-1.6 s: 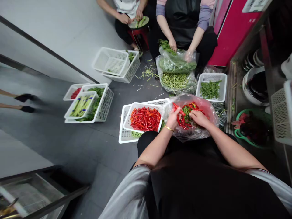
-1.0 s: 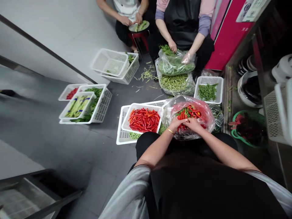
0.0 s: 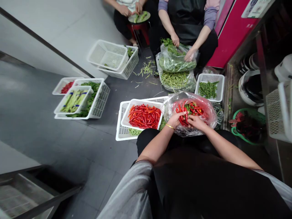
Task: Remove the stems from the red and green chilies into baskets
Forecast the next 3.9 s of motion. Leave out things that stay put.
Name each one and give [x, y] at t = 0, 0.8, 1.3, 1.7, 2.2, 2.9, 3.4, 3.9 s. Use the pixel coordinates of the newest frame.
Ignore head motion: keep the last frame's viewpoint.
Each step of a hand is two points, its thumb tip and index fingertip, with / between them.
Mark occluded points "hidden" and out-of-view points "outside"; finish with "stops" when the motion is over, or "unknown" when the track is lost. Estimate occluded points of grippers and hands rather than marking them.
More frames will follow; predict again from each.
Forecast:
handful of red chilies: [182, 116] [185, 117] [176, 110] [183, 113] [184, 115] [184, 117] [188, 116] [180, 112]
left hand: [188, 113]/[187, 112] [192, 117]/[189, 112] [179, 108]/[182, 106] [190, 112]/[187, 110] [190, 114]/[188, 113] [190, 118]/[187, 115] [195, 119]/[192, 113] [188, 112]/[184, 108]
right hand: [187, 120]/[187, 121] [186, 123]/[192, 127] [194, 113]/[193, 107] [193, 108]/[194, 107] [190, 106]/[190, 107] [197, 117]/[199, 118] [194, 109]/[195, 111] [194, 119]/[194, 118]

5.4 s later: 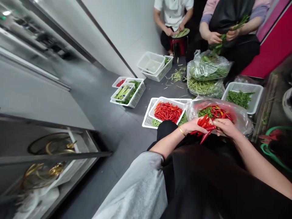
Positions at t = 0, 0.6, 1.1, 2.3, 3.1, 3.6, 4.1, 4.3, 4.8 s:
clear plastic bag of chilies: [218, 116] [218, 116] [218, 116] [218, 116] [218, 116] [218, 116] [214, 112] [215, 114] [214, 117]
handful of red chilies: [204, 127] [186, 116] [194, 115] [166, 104] hidden hidden hidden hidden hidden
left hand: [209, 134]/[211, 125] [191, 115]/[192, 109] [203, 119]/[199, 113] [171, 102]/[168, 101] [215, 122]/[212, 122] [213, 122]/[210, 121] [203, 97]/[202, 99] [204, 99]/[204, 101] [205, 103]/[206, 102]
right hand: [212, 122]/[217, 128] [196, 106]/[202, 114] [210, 107]/[212, 115] [217, 125]/[220, 126] [208, 123]/[211, 131] [211, 114]/[214, 118] [211, 118]/[207, 114] [221, 124]/[216, 119] [216, 115]/[218, 117]

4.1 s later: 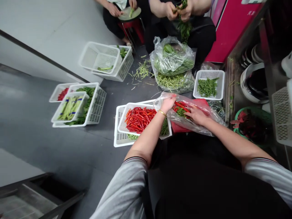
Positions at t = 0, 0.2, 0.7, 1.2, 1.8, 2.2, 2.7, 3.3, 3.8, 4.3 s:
handful of red chilies: hidden hidden [175, 105] [184, 122] [180, 114] [177, 116] [184, 119] [176, 118] [185, 121] [174, 115]
left hand: [175, 98]/[175, 100] [177, 99]/[178, 102] [178, 108]/[180, 107] [192, 123]/[186, 125] [183, 106]/[183, 111] [178, 106]/[178, 109] [193, 120]/[190, 117] [182, 111]/[180, 112] [192, 120]/[190, 121] [179, 111]/[176, 110]
right hand: [189, 117]/[184, 114] [199, 122]/[193, 117] [193, 114]/[194, 114] [197, 118]/[198, 119] [188, 121]/[190, 126] [193, 122]/[193, 118] [190, 111]/[190, 115] [189, 125]/[189, 123] [191, 112]/[191, 113] [174, 103]/[176, 104]

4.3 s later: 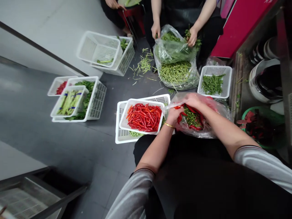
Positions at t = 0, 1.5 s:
handful of red chilies: [180, 114] [187, 119]
left hand: [185, 110]/[182, 108] [193, 116]/[190, 115]
right hand: [179, 100]/[181, 102] [197, 119]/[201, 123]

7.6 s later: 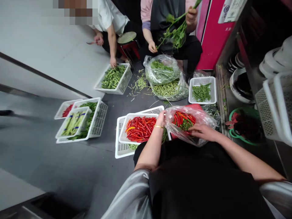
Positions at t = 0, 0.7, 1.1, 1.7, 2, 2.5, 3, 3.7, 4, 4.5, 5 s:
handful of red chilies: hidden [184, 129] [178, 129] [180, 115] [181, 117] [177, 124] [182, 121] [178, 125] [175, 121] [183, 132] [179, 123]
left hand: [167, 111]/[167, 110] [185, 121]/[185, 125] [178, 119]/[178, 121] [185, 115]/[184, 113] [188, 114]/[186, 116] [180, 115]/[180, 119] [188, 117]/[185, 117] [184, 119]/[181, 122] [178, 117]/[178, 119] [190, 124]/[188, 128] [185, 121]/[183, 119]
right hand: [193, 133]/[190, 129] [190, 131]/[189, 132] [184, 135]/[187, 139] [186, 112]/[188, 113] [188, 110]/[188, 112] [183, 119]/[185, 120] [186, 128]/[189, 132] [187, 131]/[187, 131] [194, 133]/[194, 133] [192, 128]/[194, 129] [196, 123]/[197, 119]

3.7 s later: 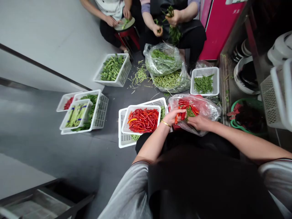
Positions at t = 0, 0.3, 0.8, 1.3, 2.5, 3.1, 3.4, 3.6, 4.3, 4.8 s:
handful of red chilies: [180, 115] [177, 111] [185, 122] [181, 114] [182, 118] [182, 113] [181, 115] [182, 118] [185, 111] [133, 110]
left hand: [186, 109]/[184, 112] [180, 107]/[180, 110] [192, 114]/[190, 119] [187, 112]/[185, 110] [187, 113]/[184, 114] [186, 110]/[185, 108] [185, 111]/[185, 110] [187, 114]/[186, 113] [189, 108]/[189, 106] [139, 106]/[140, 107]
right hand: [188, 121]/[188, 122] [195, 124]/[195, 124] [194, 118]/[195, 120] [197, 114]/[199, 111] [187, 126]/[189, 130] [188, 112]/[190, 114] [196, 121]/[199, 119] [197, 118]/[199, 117] [192, 115]/[188, 115] [196, 116]/[195, 112]

